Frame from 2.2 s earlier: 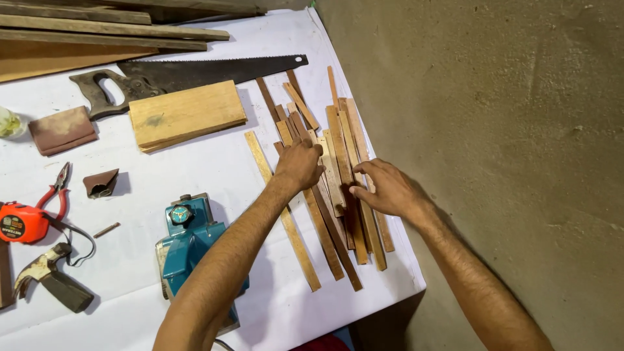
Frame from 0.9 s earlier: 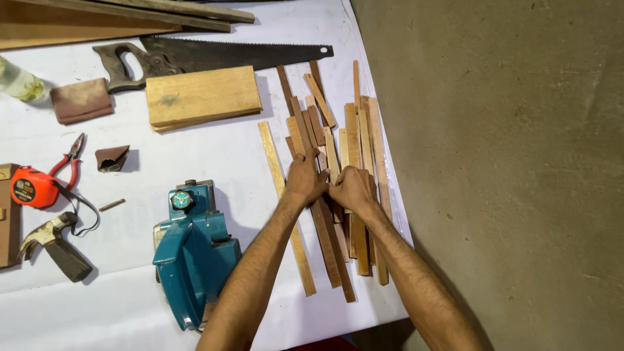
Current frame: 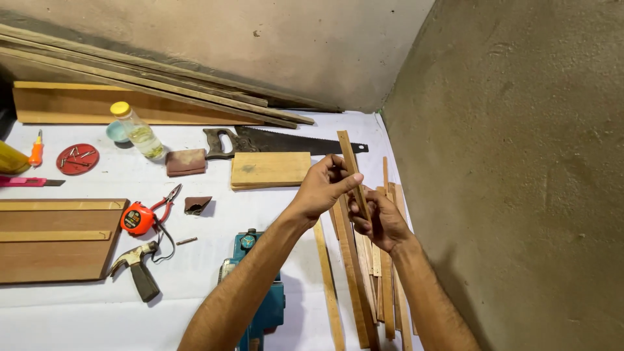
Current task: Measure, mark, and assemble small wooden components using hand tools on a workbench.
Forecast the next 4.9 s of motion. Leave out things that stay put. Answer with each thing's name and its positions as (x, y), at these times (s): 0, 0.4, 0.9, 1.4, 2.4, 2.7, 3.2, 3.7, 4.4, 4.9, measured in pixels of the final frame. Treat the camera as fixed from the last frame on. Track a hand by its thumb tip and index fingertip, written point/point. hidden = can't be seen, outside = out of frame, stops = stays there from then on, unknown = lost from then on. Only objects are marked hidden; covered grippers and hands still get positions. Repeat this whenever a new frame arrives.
short light wooden strip with holes: (354, 175) (332, 191) (325, 195) (326, 203) (257, 202) (202, 187) (173, 200) (126, 222) (53, 207) (76, 215)
left hand: (359, 176)/(351, 171) (327, 166)/(329, 163) (288, 151)/(291, 150) (303, 167)/(309, 157) (247, 204)/(255, 200) (189, 186)/(201, 184) (163, 195)/(172, 191) (112, 217)/(121, 210) (46, 198)/(55, 196) (70, 205)/(73, 191)
right hand: (367, 189)/(354, 192) (348, 198)/(330, 213) (353, 206)/(341, 217) (339, 238)/(341, 216) (278, 227)/(265, 222) (218, 209)/(209, 207) (186, 224)/(178, 221) (145, 250)/(136, 242) (40, 223)/(49, 218) (60, 225)/(78, 203)

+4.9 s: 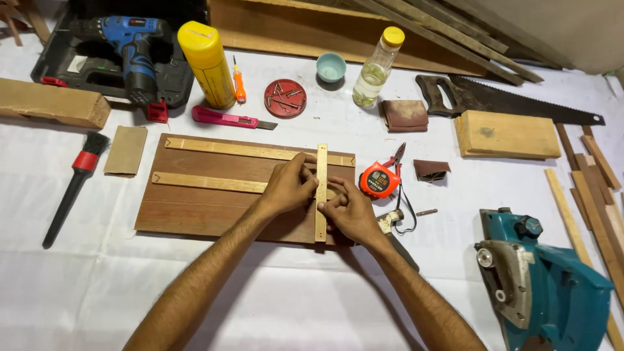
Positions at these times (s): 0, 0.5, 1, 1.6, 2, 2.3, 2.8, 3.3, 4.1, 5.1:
short light wooden strip with holes: (322, 192) (315, 190) (306, 193) (304, 195) (307, 195) (312, 187) (307, 185) (309, 185) (303, 181) (294, 178)
left hand: (316, 179)/(313, 162) (310, 179)/(307, 170) (287, 166)/(293, 158) (287, 173)/(289, 161) (295, 198)/(291, 154) (286, 195)/(278, 150) (284, 188)/(273, 152) (283, 183)/(275, 150) (245, 165)/(246, 144) (248, 165)/(254, 147)
right hand: (320, 204)/(327, 178) (314, 192)/(324, 178) (316, 190)/(320, 183) (316, 187)/(322, 181) (298, 196)/(315, 182) (305, 193)/(311, 178) (302, 190)/(310, 178) (302, 189)/(310, 179) (295, 186)/(302, 176) (286, 183)/(293, 174)

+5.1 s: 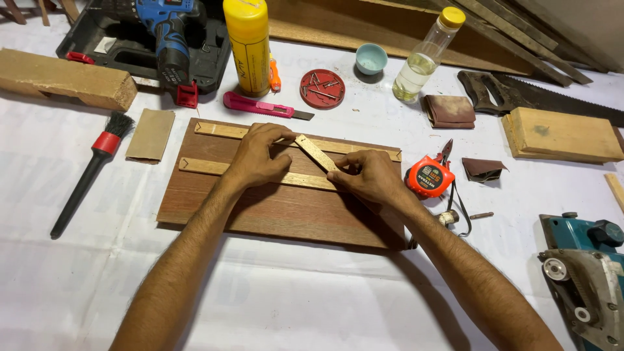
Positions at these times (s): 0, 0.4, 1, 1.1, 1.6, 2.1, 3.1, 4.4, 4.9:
short light wooden strip with holes: (336, 173) (338, 165) (345, 159) (344, 162) (339, 156) stops
claw hammer: (444, 222) (444, 222) (444, 222) (444, 222) (444, 222) (444, 222) (461, 241) (318, 164) (313, 166)
small bent nail: hidden hidden hidden hidden hidden hidden (401, 129) (249, 173) (250, 177)
left hand: (286, 156)/(292, 136) (281, 149)/(290, 129) (292, 126)/(293, 106) (298, 107)/(295, 98) (309, 78)/(309, 78) (314, 87)/(320, 77) (400, 133)/(397, 126) (234, 183)/(239, 171) (239, 188)/(241, 173)
right hand: (330, 177)/(336, 168) (332, 170)/(338, 161) (338, 160)/(344, 150) (338, 141)/(350, 134) (336, 92)/(334, 78) (359, 90)/(362, 74) (452, 247)/(469, 237) (305, 178)/(312, 186) (298, 183)/(299, 180)

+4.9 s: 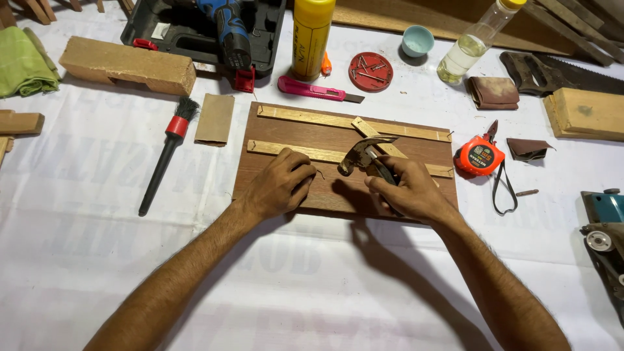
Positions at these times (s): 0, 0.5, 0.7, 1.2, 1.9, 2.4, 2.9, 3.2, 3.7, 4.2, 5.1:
claw hammer: (377, 166) (367, 168) (359, 165) (342, 166) (346, 163) (341, 166) (340, 170) (355, 158) (342, 170) (336, 172) (364, 153)
right hand: (370, 181)/(367, 177) (360, 183)/(361, 185) (354, 176)/(359, 176) (338, 177)/(342, 168) (342, 174)/(347, 171) (337, 176)/(342, 167) (338, 181)/(342, 179) (352, 171)/(355, 164) (340, 183)/(342, 179) (336, 187)/(340, 172) (363, 164)/(363, 160)

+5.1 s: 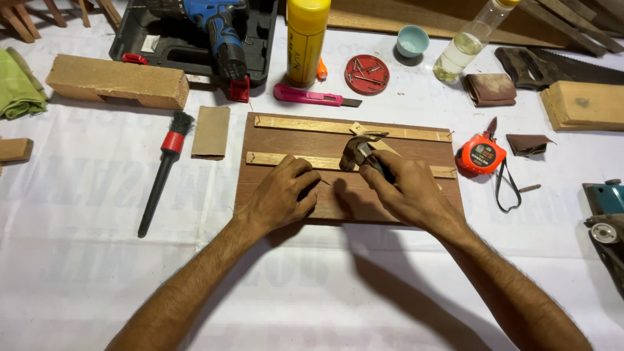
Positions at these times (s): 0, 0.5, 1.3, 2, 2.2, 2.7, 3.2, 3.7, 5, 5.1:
claw hammer: (369, 160) (469, 186) (529, 242) (524, 233) stops
orange tape measure: (482, 155) (482, 155) (482, 155) (472, 157) (466, 156) (478, 127) (414, 167) (457, 163) (513, 167) (517, 175)
small bent nail: (325, 181) hidden hidden hidden hidden (340, 183) stops
left hand: (317, 192)/(315, 178) (388, 174)/(387, 167) (467, 179)/(473, 174) (418, 131)/(416, 128) (396, 118)/(393, 117) (337, 186)/(333, 182) (393, 149)/(391, 156) (334, 124)/(333, 120) (490, 156)/(492, 146) (492, 158)/(492, 150)
right hand: (366, 170)/(366, 166) (456, 189)/(459, 180) (503, 217)/(523, 207) (454, 173)/(475, 161) (449, 171)/(466, 131) (462, 133)/(486, 106) (395, 185)/(405, 139) (437, 150)/(432, 155) (496, 172)/(515, 159) (503, 182)/(520, 165)

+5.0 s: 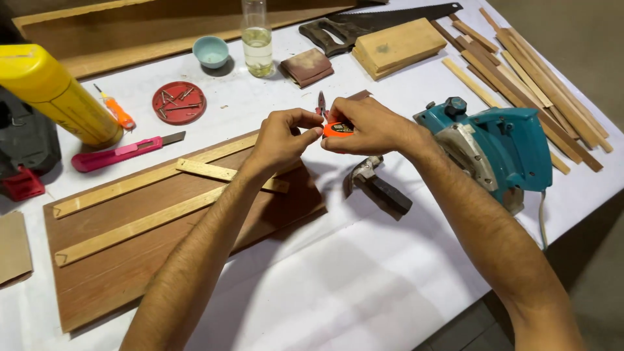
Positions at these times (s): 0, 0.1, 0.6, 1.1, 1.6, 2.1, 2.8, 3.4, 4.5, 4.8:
short light wooden strip with holes: (231, 175) (231, 175) (231, 175) (231, 175) (231, 175) (231, 175) (231, 175) (232, 171) (219, 162) (218, 161)
claw hammer: (378, 186) (378, 186) (378, 186) (378, 186) (378, 186) (378, 186) (367, 161) (238, 147) (213, 139) (208, 138)
orange tape measure: (339, 133) (351, 136) (340, 148) (355, 141) stops
left hand: (320, 131)/(320, 121) (327, 130)/(326, 123) (279, 128)/(281, 126) (202, 208)/(196, 202) (248, 198)/(246, 193) (324, 160)/(322, 159) (303, 157)/(302, 155) (170, 152)/(169, 148) (185, 147)/(185, 145) (184, 149)/(181, 149)
right hand: (325, 146)/(339, 125) (341, 148)/(351, 126) (317, 151)/(322, 133) (248, 174)/(252, 157) (326, 155)/(336, 146) (367, 198)/(380, 174) (354, 167)/(358, 168) (244, 149)/(257, 159) (223, 146)/(231, 160) (217, 143)/(215, 150)

